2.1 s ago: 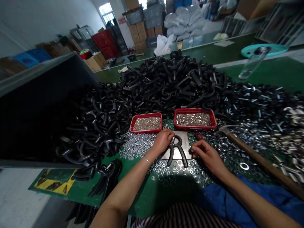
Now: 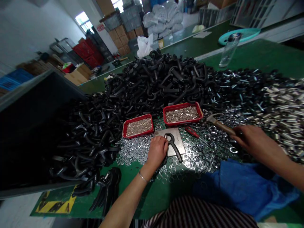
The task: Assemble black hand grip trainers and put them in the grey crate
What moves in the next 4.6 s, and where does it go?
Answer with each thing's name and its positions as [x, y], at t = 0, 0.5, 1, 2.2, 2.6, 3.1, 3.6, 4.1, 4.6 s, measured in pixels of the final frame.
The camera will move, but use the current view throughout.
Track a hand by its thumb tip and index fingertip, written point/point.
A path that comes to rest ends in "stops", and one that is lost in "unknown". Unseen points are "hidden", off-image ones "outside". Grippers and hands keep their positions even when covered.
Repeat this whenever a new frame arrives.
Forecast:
wooden-handled hammer: [239, 136] [240, 134] [192, 137] [236, 148] [232, 139] stops
red-handled screwdriver: [194, 133] [194, 133] [194, 133] [194, 133] [194, 133] [191, 131] [185, 125] [175, 136] [167, 133]
left hand: [167, 142]/[167, 143] [167, 144]/[168, 145] [168, 145]/[168, 145] [163, 144]/[164, 144] [166, 141]/[166, 143] [169, 143]/[169, 143] [169, 153]/[169, 154] [169, 155]/[171, 154] [170, 154]/[171, 152]
right hand: [231, 137]/[234, 135] [228, 135]/[232, 138] [184, 140]/[181, 136] [224, 139]/[226, 146] [214, 135]/[214, 134] [189, 134]/[194, 133] [179, 128]/[181, 126] [169, 140]/[171, 138] [163, 139]/[166, 137]

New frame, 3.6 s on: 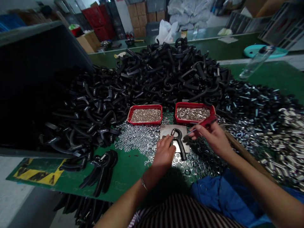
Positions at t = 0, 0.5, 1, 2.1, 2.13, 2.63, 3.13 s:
wooden-handled hammer: [242, 153] [242, 153] [242, 153] [243, 150] [243, 150] [246, 144] [213, 151]
red-handled screwdriver: [203, 124] [187, 134] [178, 128] [199, 146] stops
left hand: [175, 149]/[174, 150] [173, 150]/[175, 150] [175, 150]/[177, 149] [176, 138]/[174, 139] [176, 138]/[174, 139] [178, 140]/[177, 139] [172, 152]/[169, 151]
right hand: [198, 126]/[197, 124] [180, 136]/[181, 135] [174, 133]/[176, 132] [232, 144]/[232, 143] [234, 145]/[234, 144] [238, 145]/[241, 143] [210, 154]/[204, 144]

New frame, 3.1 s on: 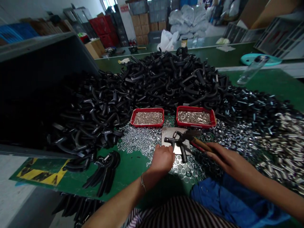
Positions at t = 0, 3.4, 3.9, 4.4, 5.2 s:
wooden-handled hammer: [213, 151] [237, 151] stops
right hand: [210, 155]/[205, 145] [216, 125]/[216, 118] [208, 125]/[208, 122] [217, 121]/[212, 121] [253, 148]/[247, 145]

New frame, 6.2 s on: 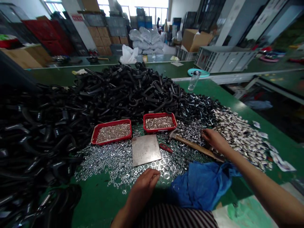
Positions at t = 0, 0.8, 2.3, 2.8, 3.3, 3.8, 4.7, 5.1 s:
curved black grip handle: hidden hidden [65, 161] [140, 157] [143, 173] [127, 159] [143, 153] [142, 152]
silver adjusting screw knob: hidden [152, 147] [151, 152] [152, 153] [138, 152] [124, 151] [136, 148] [135, 147]
left hand: [157, 176]/[160, 176] [148, 153]/[148, 152] [58, 163]/[51, 169] [143, 160]/[141, 150] [149, 164]/[151, 163] [130, 152]/[132, 155] [141, 147]/[143, 148] [141, 145]/[145, 144]
right hand: [202, 134]/[201, 132] [152, 144]/[152, 143] [149, 151]/[152, 148] [151, 150]/[153, 148] [146, 154]/[147, 152] [154, 164]/[154, 166] [147, 151]/[146, 152] [149, 154]/[145, 148]

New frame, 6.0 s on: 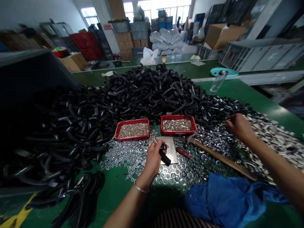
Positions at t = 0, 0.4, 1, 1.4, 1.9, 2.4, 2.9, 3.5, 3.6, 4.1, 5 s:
wooden-handled hammer: [219, 156] [219, 156] [219, 156] [219, 156] [219, 156] [219, 156] [219, 156] [214, 153] [214, 153] [209, 148] [199, 154]
curved black grip handle: [164, 156] [162, 150] [156, 149] [160, 146] [162, 145] [161, 145] [159, 153] [162, 151] [162, 151] [162, 151] [164, 153]
silver adjusting screw knob: [155, 141] [153, 143] [151, 141] [154, 137] [156, 138] [156, 137] [155, 142] [170, 146] stops
left hand: [161, 140]/[163, 143] [157, 142]/[161, 144] [155, 141]/[155, 144] [160, 137]/[160, 141] [162, 137]/[163, 139] [161, 137]/[161, 139] [160, 141]/[160, 143] [171, 127]/[171, 128] [170, 126]/[170, 127] [172, 123]/[173, 124] [166, 147]/[166, 146]
right hand: [223, 119]/[227, 121] [167, 151]/[169, 146] [160, 147]/[162, 151] [163, 146]/[166, 149] [166, 143]/[165, 154] [166, 145]/[166, 150] [164, 148]/[164, 158] [206, 150]/[208, 149] [206, 150]/[208, 150] [201, 146]/[202, 143] [191, 152]/[188, 145]

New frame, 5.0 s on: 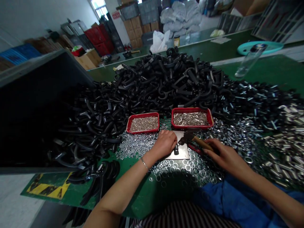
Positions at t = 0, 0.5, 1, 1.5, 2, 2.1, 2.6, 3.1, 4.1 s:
wooden-handled hammer: [215, 153] [211, 150] [221, 158] stops
curved black grip handle: [175, 149] [174, 146] [173, 140] [181, 154] [193, 152] [187, 157] [189, 162] [185, 161] [184, 163]
hooked black grip handle: hidden hidden hidden [152, 102] [152, 110] [152, 112] [151, 128] [170, 154] [174, 145]
silver adjusting screw knob: [182, 142] [182, 142] [186, 133] [181, 137] [189, 134] [184, 139] [185, 133] [181, 137] [183, 141]
left hand: [177, 142]/[177, 141] [179, 155]/[174, 135] [172, 138]/[168, 126] [156, 107]/[156, 105] unknown
right hand: [205, 150]/[202, 142] [200, 146]/[192, 135] [179, 135]/[176, 141] [182, 138]/[181, 143] [193, 143]/[185, 140] [191, 147]/[179, 144] [189, 133]/[181, 143] [179, 140]/[182, 144] [178, 145]/[180, 150]

